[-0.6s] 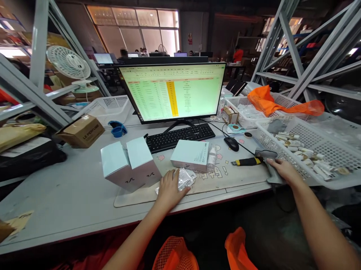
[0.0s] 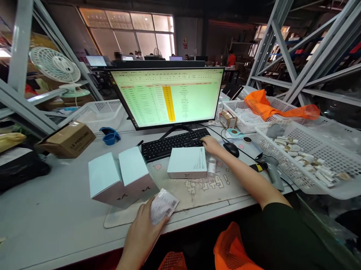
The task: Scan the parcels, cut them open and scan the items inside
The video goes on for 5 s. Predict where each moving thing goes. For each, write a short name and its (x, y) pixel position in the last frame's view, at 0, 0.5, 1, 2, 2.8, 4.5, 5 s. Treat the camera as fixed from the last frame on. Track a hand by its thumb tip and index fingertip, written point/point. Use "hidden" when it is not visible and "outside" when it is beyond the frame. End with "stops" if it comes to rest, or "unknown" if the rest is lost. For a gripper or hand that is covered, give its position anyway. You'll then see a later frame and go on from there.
small labelled plastic parcel: (163, 206) (152, 218) (152, 217) (153, 218) (153, 218) (151, 233) (221, 210)
left hand: (164, 213)/(153, 198) (153, 216)/(139, 210) (153, 216)/(139, 211) (153, 218)/(139, 212) (154, 218)/(138, 213) (148, 225)/(140, 221) (227, 204)/(219, 197)
right hand: (203, 143)/(199, 140) (199, 144)/(196, 143) (199, 144)/(194, 140) (205, 145)/(200, 142) (193, 138)/(186, 135) (204, 149)/(196, 147) (231, 220)/(224, 213)

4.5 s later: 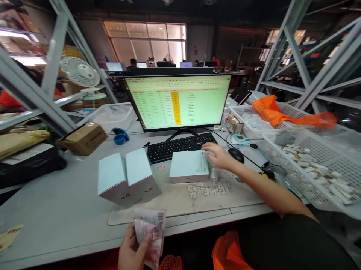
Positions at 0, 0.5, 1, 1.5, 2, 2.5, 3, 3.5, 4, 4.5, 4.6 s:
small labelled plastic parcel: (150, 235) (221, 218) (247, 181) hidden hidden hidden hidden hidden hidden hidden hidden
bubble-wrapped white bottle: (214, 174) (214, 174) (214, 174) (216, 166) (210, 158) (197, 157) (185, 155) (187, 158) (215, 194) (207, 195) (207, 195)
black and yellow utility knife: (267, 175) (267, 175) (267, 175) (267, 175) (267, 175) (267, 175) (247, 177) (232, 186) stops
pale blue product box: (189, 166) (189, 166) (189, 166) (189, 166) (189, 166) (189, 166) (189, 166) (189, 166) (189, 166) (189, 166) (182, 165)
left hand: (148, 226)/(141, 221) (227, 212)/(220, 204) (208, 203)/(203, 190) (220, 178)/(216, 174) (214, 152)/(212, 155) (190, 155)/(189, 150) (176, 155)/(177, 151) (180, 158)/(181, 152) (208, 196)/(211, 178) (201, 179)/(204, 173) (195, 172)/(196, 164)
right hand: (207, 154)/(200, 151) (230, 230)/(224, 221) (262, 179)/(255, 177) (273, 170)/(271, 165) (273, 183)/(281, 184) unknown

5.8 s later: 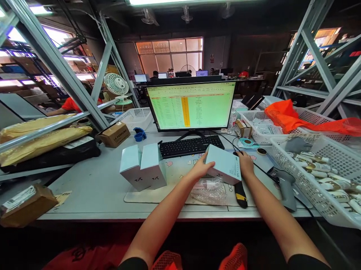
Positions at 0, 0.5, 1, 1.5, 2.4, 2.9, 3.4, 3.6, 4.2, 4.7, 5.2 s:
black and yellow utility knife: (240, 194) (240, 194) (237, 183) (222, 178) stops
pale blue product box: (223, 164) (144, 172) (78, 179) (92, 174) (89, 180) stops
pale blue product box: (132, 168) (132, 168) (132, 168) (132, 168) (117, 164) (115, 167) (112, 172) stops
pale blue product box: (153, 166) (153, 166) (153, 166) (153, 166) (145, 163) (140, 165) (133, 167) stops
right hand: (238, 157)/(236, 152) (239, 152)/(240, 149) (233, 181)/(234, 169) (238, 155)/(242, 151) (236, 157)/(237, 152) stops

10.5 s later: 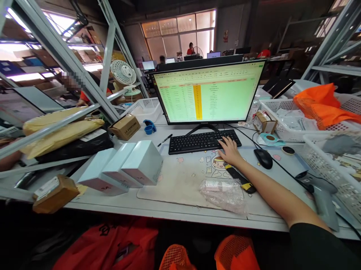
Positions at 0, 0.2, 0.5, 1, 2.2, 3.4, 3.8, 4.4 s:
grey barcode scanner: (323, 199) (323, 199) (323, 199) (324, 205) (238, 214) hidden hidden (260, 237)
pale blue product box: (121, 165) (121, 165) (121, 165) (121, 165) (121, 165) (128, 174) (132, 168) (133, 168)
pale blue product box: (143, 162) (143, 162) (143, 162) (155, 160) (177, 167) (181, 172) stops
right hand: (218, 151)/(219, 141) (220, 150)/(220, 142) (232, 153)/(230, 146) (326, 190)/(347, 182) (232, 226)/(235, 224) unknown

